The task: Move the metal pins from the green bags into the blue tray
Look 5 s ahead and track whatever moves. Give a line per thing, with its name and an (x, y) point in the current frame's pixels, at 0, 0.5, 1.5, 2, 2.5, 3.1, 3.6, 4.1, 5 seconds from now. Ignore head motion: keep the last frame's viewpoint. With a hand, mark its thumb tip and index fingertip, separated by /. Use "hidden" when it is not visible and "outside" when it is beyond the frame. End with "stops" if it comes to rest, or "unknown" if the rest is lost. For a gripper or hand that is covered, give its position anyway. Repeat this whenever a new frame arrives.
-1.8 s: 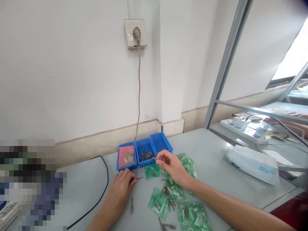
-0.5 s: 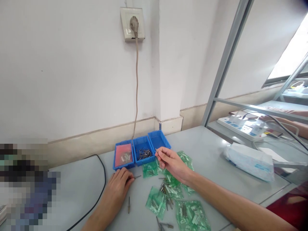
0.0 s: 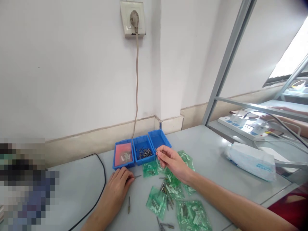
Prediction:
slim metal pin: (157, 151) (156, 155) (154, 156) (155, 155) (155, 159) (151, 164) (153, 157) (153, 159) (153, 160)
right hand: (158, 151)/(158, 156) (156, 154)/(157, 158) (156, 156)/(157, 161) (157, 155)/(156, 159) (155, 158)/(156, 161) (153, 164)/(153, 165) (154, 158)/(153, 162) stops

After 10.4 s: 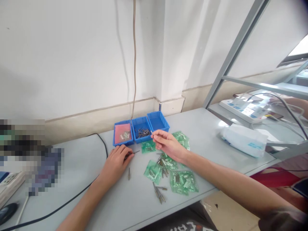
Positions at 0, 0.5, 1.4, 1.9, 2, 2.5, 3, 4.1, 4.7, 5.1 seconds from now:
slim metal pin: (153, 134) (150, 139) (154, 136) (155, 135) (154, 135) (154, 136) (154, 135) (154, 138) (150, 146) (150, 147)
right hand: (154, 137)/(153, 137) (152, 142)/(153, 140) (155, 137)/(157, 138) (155, 134)/(155, 138) (155, 133)/(155, 138) (155, 134)/(154, 139) (154, 136)/(156, 138) (154, 136)/(157, 145) (150, 148)/(152, 148) (151, 146)/(153, 150)

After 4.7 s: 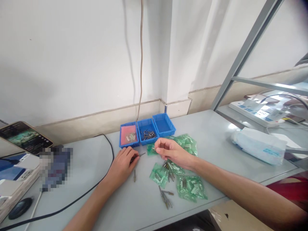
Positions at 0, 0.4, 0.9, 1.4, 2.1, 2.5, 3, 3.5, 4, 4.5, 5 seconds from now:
slim metal pin: (156, 148) (156, 149) (156, 149) (157, 138) (164, 135) (162, 134) (158, 139) (164, 131) (163, 133) (157, 143) (153, 135)
right hand: (156, 151)/(158, 151) (158, 148)/(158, 152) (156, 150)/(157, 152) (159, 139)/(160, 139) (165, 130)/(167, 140) (164, 132)/(163, 139) (160, 140)/(161, 141) (165, 130)/(166, 138) (163, 132)/(166, 139) (159, 143)/(158, 144) (162, 139)/(155, 137)

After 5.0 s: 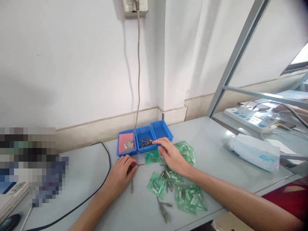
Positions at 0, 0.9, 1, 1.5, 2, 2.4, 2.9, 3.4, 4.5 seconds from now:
slim metal pin: (140, 165) (146, 168) (146, 168) (154, 159) (159, 146) (157, 148) (153, 150) (155, 145) (153, 149)
slim metal pin: (132, 187) (132, 187) (132, 187) (132, 187) (136, 171) (135, 170) (133, 170) stops
left hand: (137, 167)/(136, 166) (140, 169)/(142, 170) (140, 169)/(142, 170) (139, 167)/(140, 169) (140, 172)/(139, 167) (135, 165)/(137, 166) (139, 168)/(136, 169) (138, 167)/(134, 166) (136, 167)/(132, 169)
right hand: (160, 146)/(153, 144) (152, 170)/(151, 168) (151, 170)/(151, 169) (155, 159)/(154, 162) (159, 146)/(161, 153) (158, 148)/(158, 151) (155, 150)/(159, 151) (156, 148)/(156, 145) (156, 148)/(155, 149)

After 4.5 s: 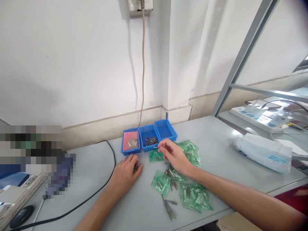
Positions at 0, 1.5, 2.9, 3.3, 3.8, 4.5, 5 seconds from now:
slim metal pin: (157, 148) (158, 147) (160, 143) (163, 141) stops
slim metal pin: (136, 167) (139, 167) (140, 165) (141, 163) (140, 161) (140, 161) (138, 161)
left hand: (140, 165)/(137, 167) (138, 163)/(137, 165) (138, 163)/(140, 165) (139, 163)/(140, 164) stops
right hand: (160, 147)/(159, 148) (162, 146)/(160, 145) (162, 142)/(160, 143) (163, 141)/(163, 143) stops

